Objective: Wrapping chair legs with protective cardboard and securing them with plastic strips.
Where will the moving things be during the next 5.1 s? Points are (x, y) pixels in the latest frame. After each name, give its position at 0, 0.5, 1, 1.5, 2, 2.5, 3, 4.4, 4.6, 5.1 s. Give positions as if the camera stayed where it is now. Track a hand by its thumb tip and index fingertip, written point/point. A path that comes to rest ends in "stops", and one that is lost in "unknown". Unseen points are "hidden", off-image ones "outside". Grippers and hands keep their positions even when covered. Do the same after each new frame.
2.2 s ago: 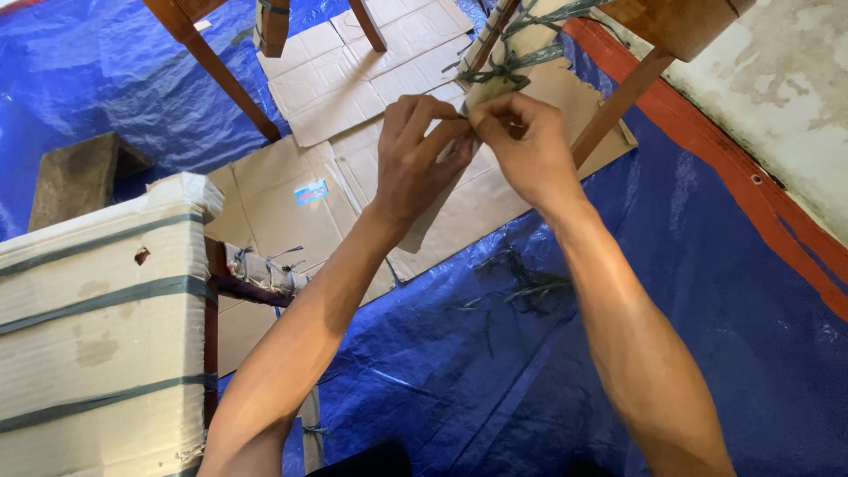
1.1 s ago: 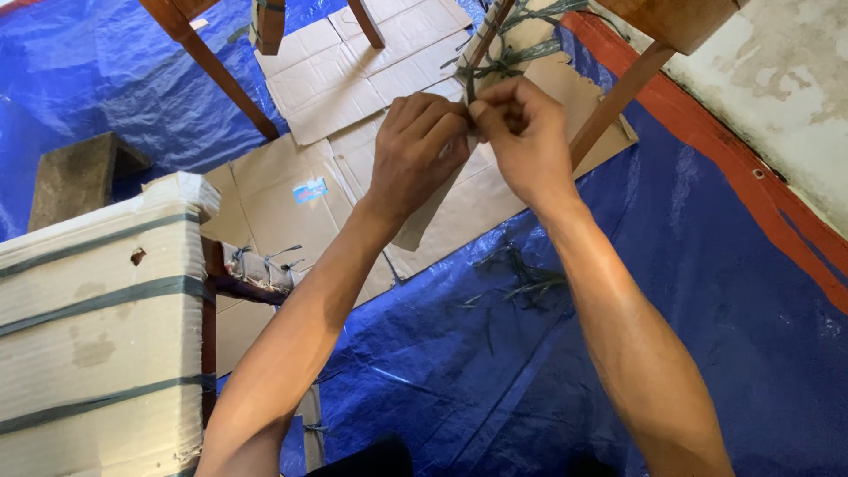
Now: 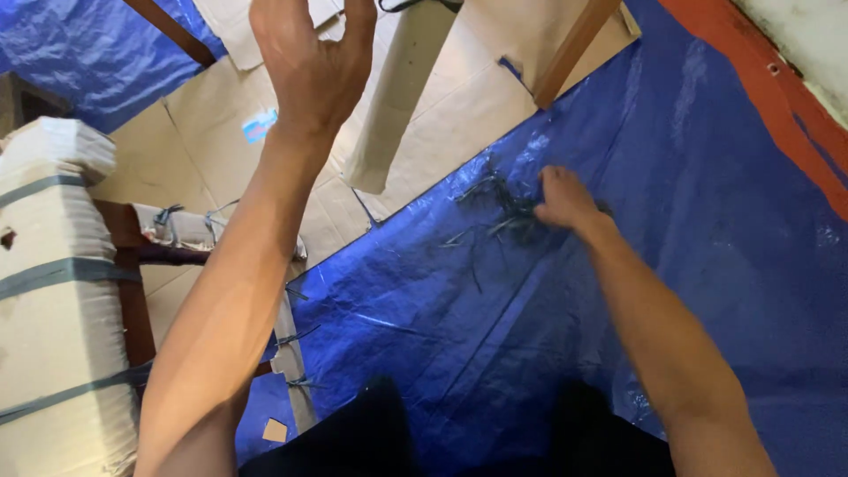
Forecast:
bundle of dark green plastic strips: (504, 212) (508, 191) (532, 155) (505, 169) (493, 226) stops
dark green plastic strip: hidden hidden hidden (492, 90) (492, 39) (540, 28) (429, 81) (463, 98) (463, 77) (437, 75)
right hand: (540, 205)/(545, 176) (524, 172)/(525, 169) (523, 113)/(508, 117) (496, 144)/(500, 144) (515, 133)/(519, 115) (509, 71)/(496, 85) (448, 86)/(433, 95) (446, 94)/(434, 74) (441, 100)/(433, 77) (442, 91)/(446, 82)

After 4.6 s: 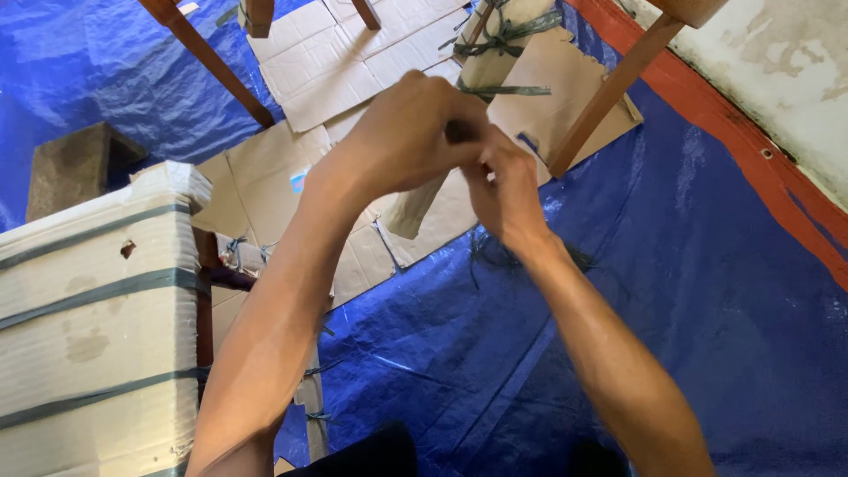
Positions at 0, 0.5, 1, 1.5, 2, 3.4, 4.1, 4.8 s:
bundle of dark green plastic strips: (506, 252) (506, 252) (506, 252) (506, 252) (506, 252) (506, 252) (506, 252) (508, 229)
dark green plastic strip: (482, 143) (462, 141) (452, 138) (452, 133) (458, 125) (457, 141) stops
left hand: (479, 150)/(484, 140) (454, 136)/(443, 137) (432, 117)/(438, 124) (412, 96)/(421, 113) (451, 140)/(443, 145) (446, 127)/(455, 117) (403, 85)/(409, 80) (412, 61)/(399, 72)
right hand: (464, 159)/(458, 142) (465, 152)/(469, 146) (462, 156)/(473, 155) (489, 157)/(491, 160) (467, 126)/(469, 125) (463, 129)/(477, 126) (536, 174)/(545, 162) (535, 229)/(541, 223)

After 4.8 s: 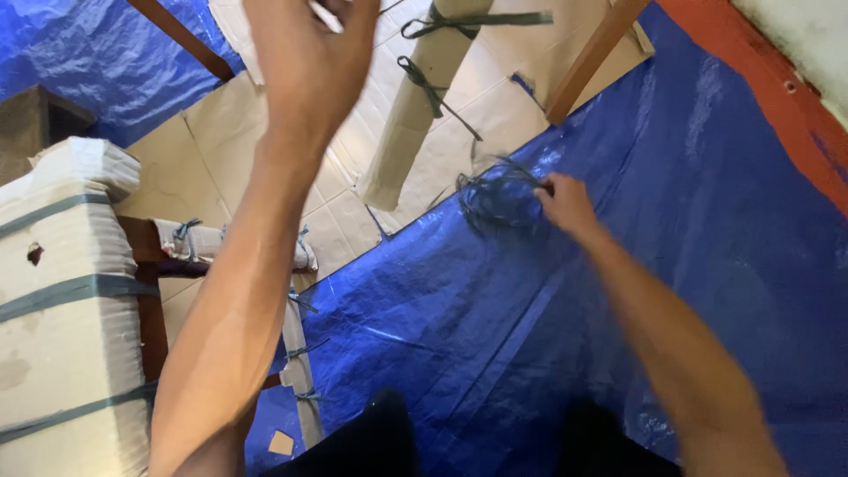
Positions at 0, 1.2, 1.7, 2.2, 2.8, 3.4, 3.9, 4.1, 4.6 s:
bundle of dark green plastic strips: (506, 196) (568, 203) (609, 229) stops
dark green plastic strip: hidden (426, 151) (586, 13) (433, 134) (408, 119) (442, 150) (443, 151) (433, 146) (444, 141)
left hand: outside/(355, 1) (438, 72)/(436, 74) (484, 5)/outside (411, 103)/(420, 123) (386, 111)/(395, 106) (432, 175)/(430, 160) (449, 132)/(463, 130) (419, 110)/(426, 111) (442, 130)/(418, 150)
right hand: (537, 189)/(544, 183) (619, 175)/(617, 149) (554, 75)/(534, 85) (448, 147)/(439, 152) (472, 181)/(461, 163) (460, 151)/(455, 136) (443, 160)/(436, 154) (448, 160)/(434, 154) (445, 155)/(451, 152)

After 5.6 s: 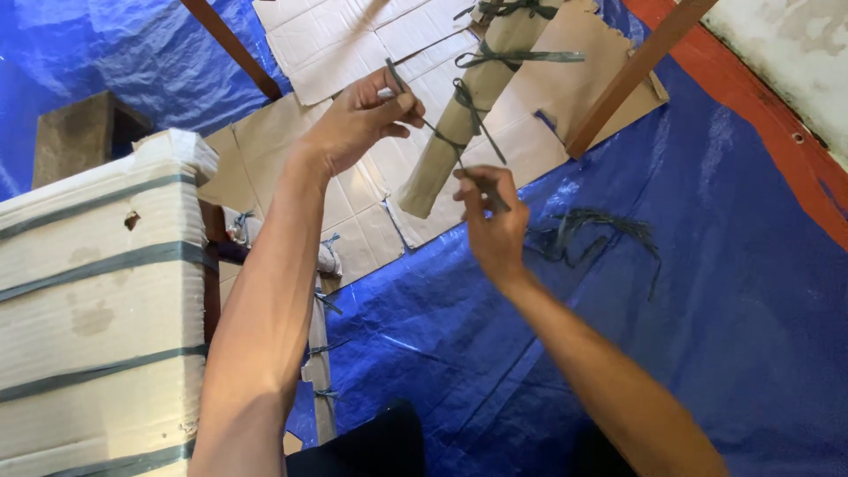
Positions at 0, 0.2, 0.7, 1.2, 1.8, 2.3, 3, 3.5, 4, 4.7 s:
bundle of dark green plastic strips: (594, 229) (594, 229) (594, 229) (594, 229) (594, 229) (594, 229) (594, 229) (594, 229) (561, 235) (615, 184)
left hand: (410, 99)/(407, 101) (407, 108)/(401, 109) (425, 148)/(417, 150) (453, 136)/(460, 130) (441, 146)/(447, 137) (444, 142)/(442, 134) (431, 117)/(417, 116) (422, 52)/(401, 59) unknown
right hand: (469, 178)/(471, 172) (464, 177)/(467, 163) (460, 153)/(467, 146) (449, 149)/(456, 140) (455, 149)/(460, 148) (457, 153)/(465, 147) (458, 155)/(465, 152) (559, 215)/(564, 197) (573, 238)/(575, 215) (625, 200)/(617, 182)

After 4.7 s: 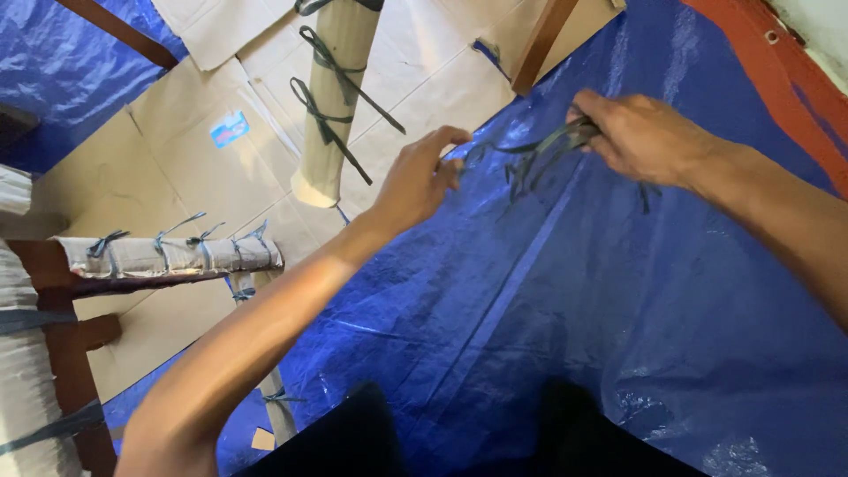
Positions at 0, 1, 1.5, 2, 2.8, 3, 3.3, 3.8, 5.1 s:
bundle of dark green plastic strips: (556, 143) (562, 151) (594, 185) stops
dark green plastic strip: (477, 150) (458, 145) (470, 167) (405, 156) (314, 129) (280, 148) (284, 212) (242, 174) (244, 230)
left hand: (456, 164)/(465, 143) (445, 155)/(444, 164) (467, 165)/(470, 165) unknown
right hand: (590, 140)/(579, 118) (595, 145)/(583, 128) (490, 104)/(465, 134) (424, 165)/(424, 166) (378, 193)/(372, 207) (370, 213)/(365, 238) (332, 228)/(336, 245) (263, 191)/(270, 177) (295, 215)/(272, 191)

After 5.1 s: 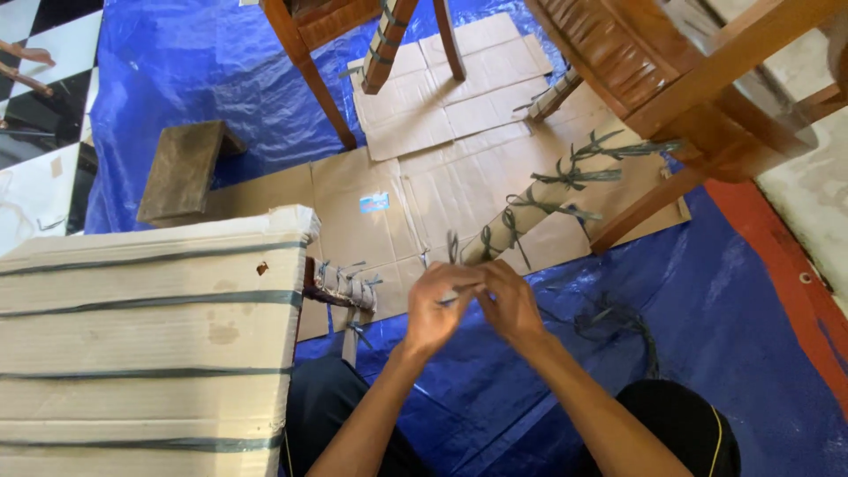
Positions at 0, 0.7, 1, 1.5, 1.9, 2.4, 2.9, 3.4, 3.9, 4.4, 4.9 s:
dark green plastic strip: (464, 290) (460, 279) (466, 273) (465, 272) (465, 271) (472, 284) (472, 279) (461, 269) (458, 271) (463, 272) (467, 268)
left hand: (474, 283)/(475, 275) (465, 284)/(462, 271) (464, 272)/(462, 282) (451, 261)/(455, 260) (440, 237)/(443, 239) (475, 286)/(482, 268) (483, 284)/(481, 275) (465, 271)/(459, 251) (452, 276)/(453, 268) (467, 273)/(465, 265) (466, 287)/(472, 253)
right hand: (475, 288)/(470, 274) (472, 292)/(465, 274) (470, 288)/(475, 282) (481, 287)/(488, 286) (488, 292)/(493, 293) (487, 280)/(491, 277) (481, 283)/(478, 267) (474, 276)/(474, 265) (472, 273)/(470, 261) (469, 273)/(463, 262) (472, 269)/(472, 263)

